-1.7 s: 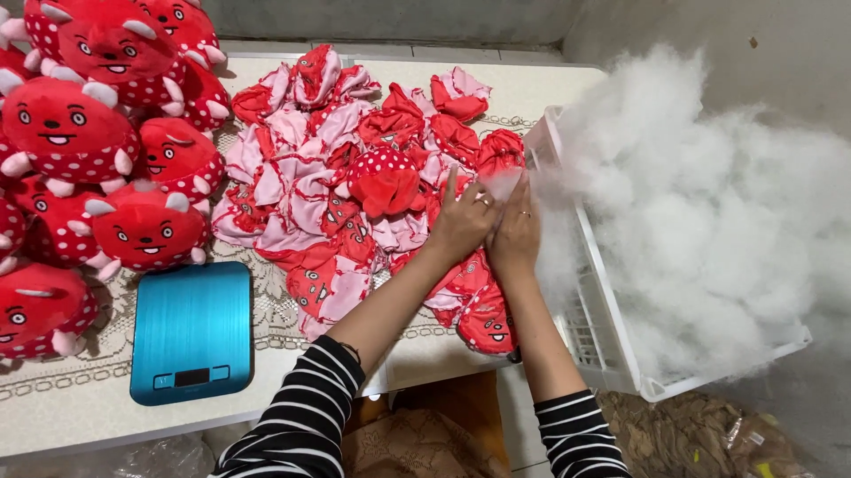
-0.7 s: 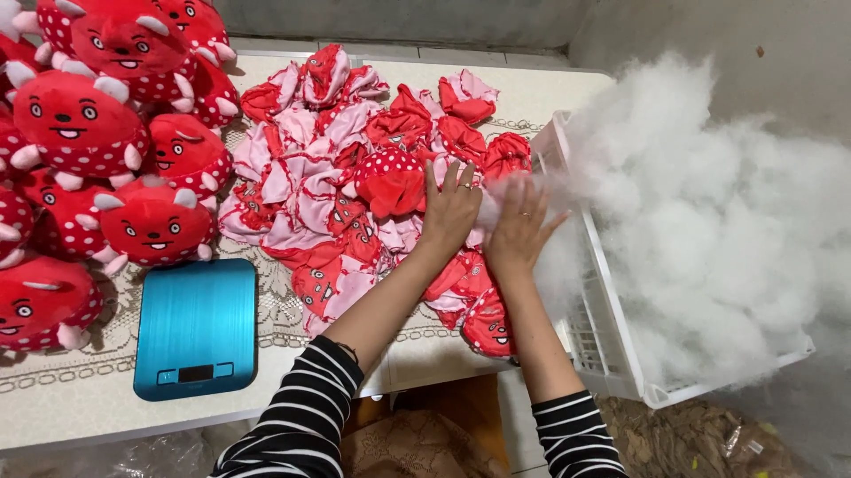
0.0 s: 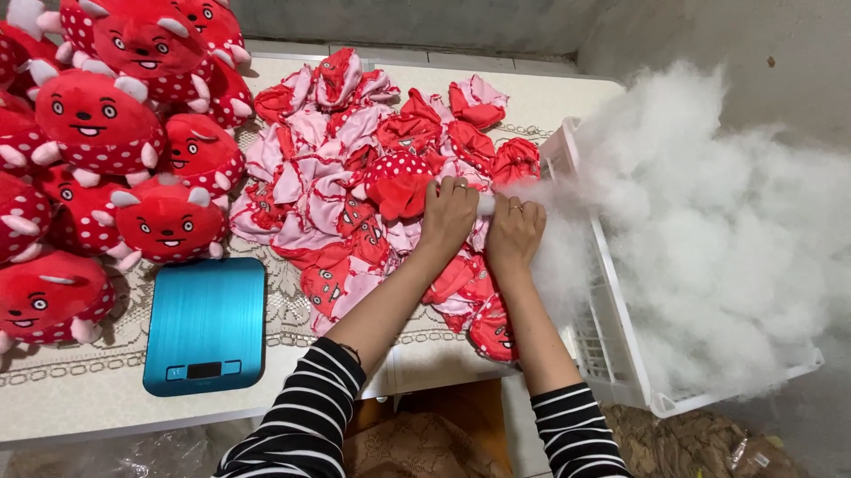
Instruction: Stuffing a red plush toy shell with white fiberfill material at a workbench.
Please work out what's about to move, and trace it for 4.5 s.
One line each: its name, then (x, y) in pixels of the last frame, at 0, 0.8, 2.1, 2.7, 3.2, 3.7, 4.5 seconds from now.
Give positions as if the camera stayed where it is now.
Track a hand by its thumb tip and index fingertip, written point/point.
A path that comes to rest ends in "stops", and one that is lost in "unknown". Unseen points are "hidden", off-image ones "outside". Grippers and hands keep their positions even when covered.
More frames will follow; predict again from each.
red polka-dot plush shell: (399, 182) (387, 181) (389, 173) (390, 172) (380, 180) (383, 181) (391, 180)
white fiberfill tuft: (489, 203) (454, 188) (385, 189) hidden hidden hidden hidden
left hand: (470, 197)/(467, 197) (436, 197)/(437, 165) (378, 187)/(371, 155) (385, 190)/(376, 156) (375, 197)/(367, 165) (379, 197)/(361, 160) (379, 224)/(385, 167)
right hand: (502, 205)/(500, 204) (467, 191)/(463, 179) (383, 190)/(381, 183) (391, 169)/(385, 152) (386, 186)/(375, 159) (387, 184)/(370, 165) (399, 192)/(391, 135)

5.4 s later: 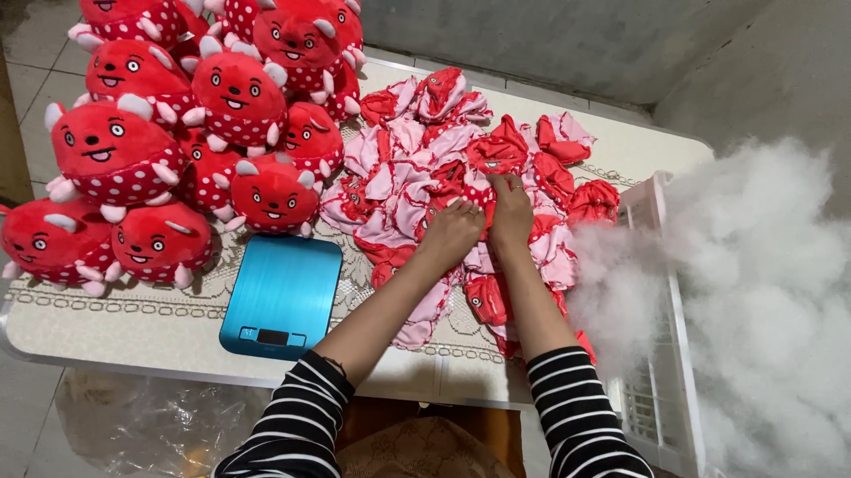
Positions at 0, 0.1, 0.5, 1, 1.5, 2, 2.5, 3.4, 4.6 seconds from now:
left hand: (475, 221)/(483, 214) (472, 218)/(483, 201) (467, 217)/(483, 199) (467, 217)/(484, 198) (463, 232)/(484, 208) (477, 228)/(480, 209) (471, 229)/(481, 210) (466, 225)/(475, 218) (464, 204)/(474, 184)
right hand: (492, 199)/(488, 177) (486, 204)/(492, 171) (484, 197)/(484, 183) (479, 208)/(483, 175) (496, 221)/(473, 185) (492, 185)/(487, 186) (505, 217)/(493, 188) (492, 189)/(482, 178) (481, 220)/(480, 189)

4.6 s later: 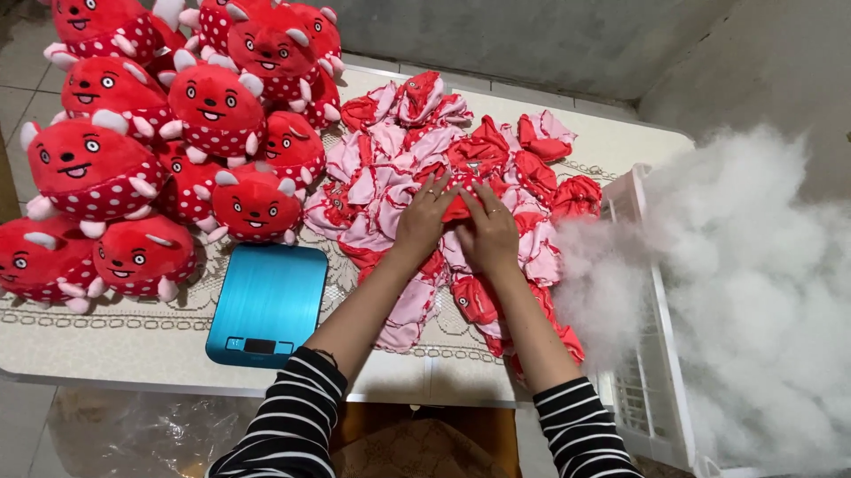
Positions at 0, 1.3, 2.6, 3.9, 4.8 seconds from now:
left hand: (448, 206)/(457, 187) (439, 213)/(451, 198) (456, 229)/(457, 197) (564, 254)/(583, 229) (565, 240)/(574, 228)
right hand: (465, 222)/(462, 191) (472, 220)/(460, 204) (467, 221)/(458, 196) (564, 263)/(577, 231) (577, 249)/(580, 240)

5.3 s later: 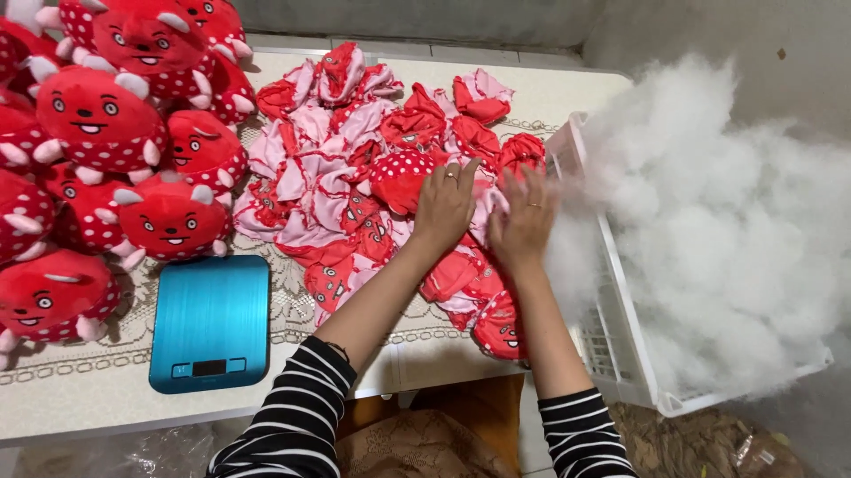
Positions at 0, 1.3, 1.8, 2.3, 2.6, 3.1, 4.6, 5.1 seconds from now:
white fiberfill tuft: (489, 202) (408, 184) (398, 193) hidden hidden hidden hidden hidden
left hand: (471, 194)/(477, 157) (398, 191)/(395, 156) (390, 187)/(384, 154) (393, 191)/(388, 160) (393, 191)/(389, 161) (402, 202)/(401, 177) (391, 198)/(396, 169) (401, 213)/(400, 183)
right hand: (495, 203)/(505, 170) (405, 190)/(404, 163) (398, 201)/(395, 188) (392, 165)/(390, 151) (400, 186)/(388, 161) (404, 167)/(394, 157) (403, 184)/(382, 145) (398, 173)/(386, 164)

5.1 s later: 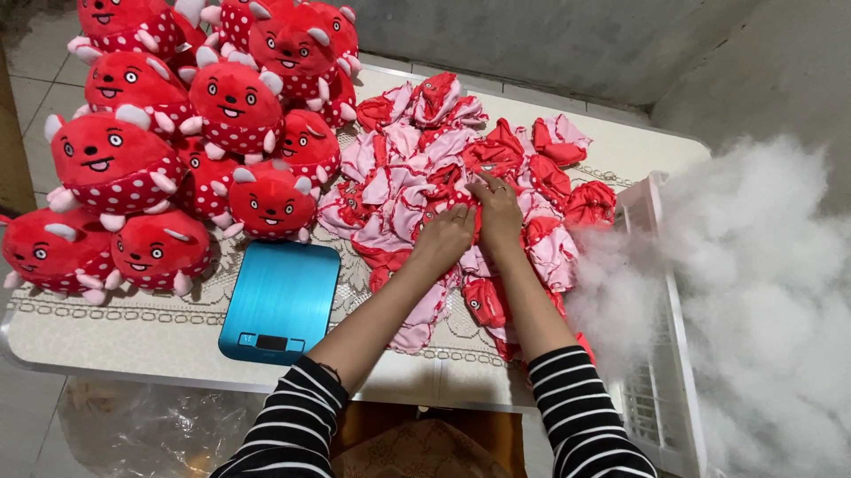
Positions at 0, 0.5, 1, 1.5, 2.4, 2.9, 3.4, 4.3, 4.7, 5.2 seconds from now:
left hand: (468, 235)/(473, 207) (466, 220)/(473, 204) (465, 219)/(483, 195) (463, 228)/(475, 212) (464, 222)/(470, 215) (465, 220)/(474, 211) (467, 211)/(486, 185) (459, 213)/(467, 203) stops
right hand: (477, 198)/(467, 188) (477, 202)/(471, 188) (496, 223)/(487, 185) (479, 202)/(494, 192) (479, 214)/(490, 209) (492, 210)/(489, 211) (491, 217)/(486, 204) (484, 224)/(479, 196) (482, 221)/(474, 204) (477, 217)/(469, 198)

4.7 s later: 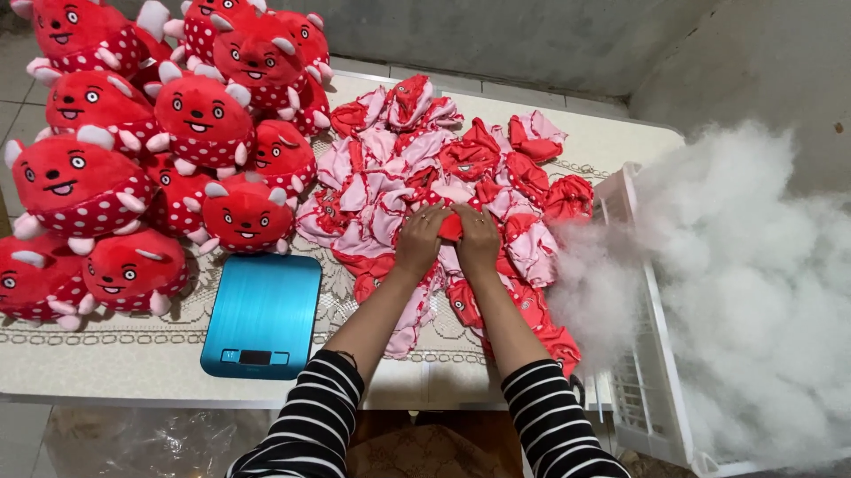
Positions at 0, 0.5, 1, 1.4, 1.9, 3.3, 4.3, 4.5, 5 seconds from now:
red polka-dot plush shell: (449, 219) (447, 218) (446, 219) (448, 220) (457, 209) (469, 206) stops
white fiberfill tuft: hidden hidden hidden hidden hidden (595, 270) (562, 222) stops
left hand: (439, 222)/(452, 210) (436, 220)/(446, 209) (434, 219)/(448, 200) (435, 231)/(449, 204) (449, 223)/(458, 191) (573, 286)/(594, 260) (551, 281)/(563, 235) (540, 263)/(566, 209) (539, 238)/(546, 228)
right hand: (463, 221)/(453, 205) (457, 217)/(447, 199) (460, 220)/(451, 196) (445, 237)/(450, 199) (455, 223)/(461, 191) (611, 299)/(616, 262) (556, 276)/(568, 209) (552, 269)/(569, 212) (545, 254)/(558, 193)

